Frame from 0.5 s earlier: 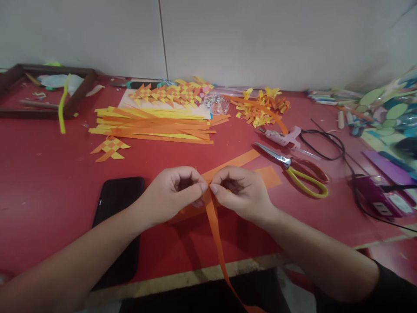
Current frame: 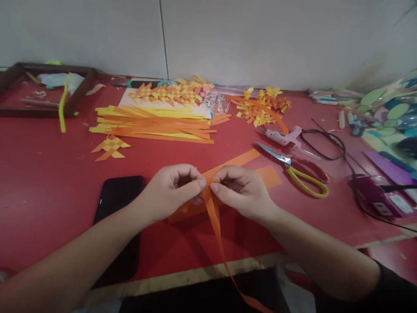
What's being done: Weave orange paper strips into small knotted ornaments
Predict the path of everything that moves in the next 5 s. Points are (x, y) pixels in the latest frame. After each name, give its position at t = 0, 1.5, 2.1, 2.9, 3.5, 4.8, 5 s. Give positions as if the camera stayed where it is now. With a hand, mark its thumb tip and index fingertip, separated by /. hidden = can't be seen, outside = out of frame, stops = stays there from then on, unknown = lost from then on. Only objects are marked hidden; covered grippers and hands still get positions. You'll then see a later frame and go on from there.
long orange paper strip with split end: (213, 215) (213, 213) (211, 212) (210, 210) (214, 208) (210, 205) (211, 204)
right hand: (211, 186)/(215, 190) (212, 182)/(220, 188) (211, 184)/(221, 187) (210, 184)/(221, 189) (210, 180)/(223, 187) (210, 186)/(221, 193) (212, 181)/(222, 189)

